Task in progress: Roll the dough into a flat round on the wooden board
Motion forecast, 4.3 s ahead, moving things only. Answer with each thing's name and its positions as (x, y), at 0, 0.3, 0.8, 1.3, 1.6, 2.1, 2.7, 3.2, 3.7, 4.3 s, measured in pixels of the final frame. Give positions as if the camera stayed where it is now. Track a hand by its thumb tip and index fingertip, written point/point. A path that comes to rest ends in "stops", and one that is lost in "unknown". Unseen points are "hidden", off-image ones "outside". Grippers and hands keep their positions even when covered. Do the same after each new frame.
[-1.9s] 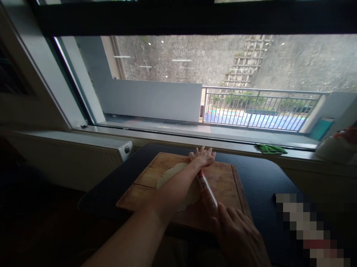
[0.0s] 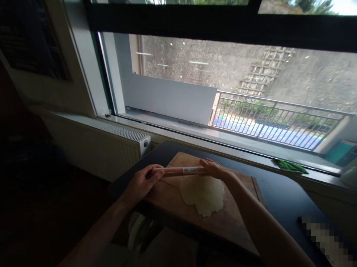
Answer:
wooden rolling pin with red and white label: (178, 171) (184, 175) (185, 173) (188, 178) (189, 179) (186, 184) (186, 183) (186, 177) (184, 183) (185, 187)
left hand: (162, 172)/(164, 169) (165, 173)/(165, 169) (168, 170)/(165, 167) (170, 169)/(165, 170) (172, 171)/(166, 170) (169, 173)/(164, 172) (168, 171)/(164, 171) (167, 169)/(163, 169) stops
right hand: (202, 166)/(199, 164) (213, 172)/(208, 168) (211, 173)/(208, 167) (208, 162)/(208, 161) (220, 164)/(216, 162) (217, 176)/(214, 170) (219, 180)/(216, 172) (216, 167)/(214, 164) (217, 176)/(214, 176) (218, 188)/(214, 184)

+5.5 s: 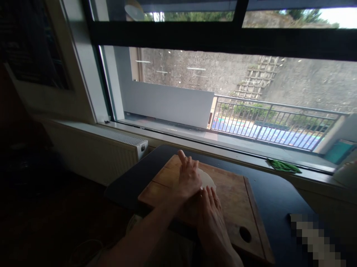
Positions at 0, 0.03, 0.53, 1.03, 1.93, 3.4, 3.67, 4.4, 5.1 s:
wooden rolling pin with red and white label: (191, 174) (194, 176) (203, 183) (206, 184) (199, 184) (207, 176) (208, 180) (208, 175) (207, 177)
left hand: (196, 171)/(197, 161) (199, 174)/(201, 164) (214, 183)/(214, 184) (211, 179)/(212, 178) (197, 204)/(197, 187) (195, 167)/(196, 162) (196, 169)/(196, 163) (196, 161)/(195, 161) (196, 169)/(194, 169)
right hand: (203, 209)/(204, 191) (205, 210)/(204, 192) (246, 219)/(245, 199) (239, 181)/(233, 175) (197, 163)/(198, 158) (207, 170)/(207, 169) (207, 173)/(209, 171) (209, 167)/(209, 167) (215, 170)/(215, 177)

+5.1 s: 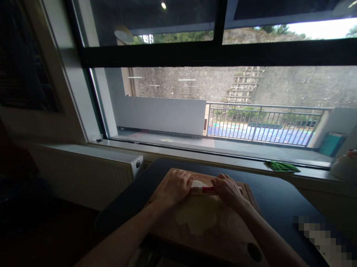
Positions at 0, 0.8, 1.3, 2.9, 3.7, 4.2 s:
wooden rolling pin with red and white label: (207, 190) (165, 188) (182, 174) (240, 193) (243, 189) (243, 189)
left hand: (194, 182)/(192, 182) (155, 198)/(161, 188) (175, 180)/(177, 176) unknown
right hand: (214, 181)/(215, 188) (183, 176)/(180, 172) (197, 178)/(193, 175) (245, 197)/(245, 195) (212, 185)/(211, 186) (202, 189)/(198, 187)

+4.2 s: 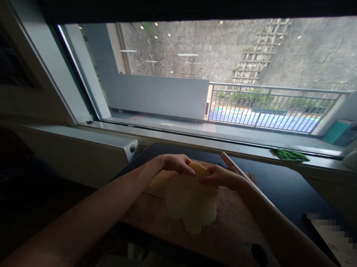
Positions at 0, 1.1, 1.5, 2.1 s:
pale flat round of dough: (192, 197) (198, 178) (197, 167) (195, 190)
left hand: (194, 176)/(198, 175) (195, 181)/(192, 180) (190, 163)/(193, 164) (187, 172)/(192, 176)
right hand: (201, 181)/(196, 178) (209, 180)/(208, 178) unknown

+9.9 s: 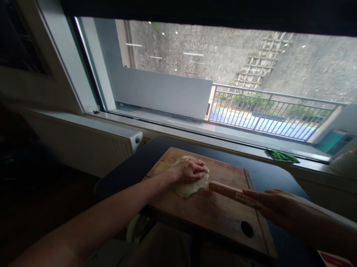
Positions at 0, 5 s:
left hand: (202, 176)/(208, 172) (204, 182)/(211, 179)

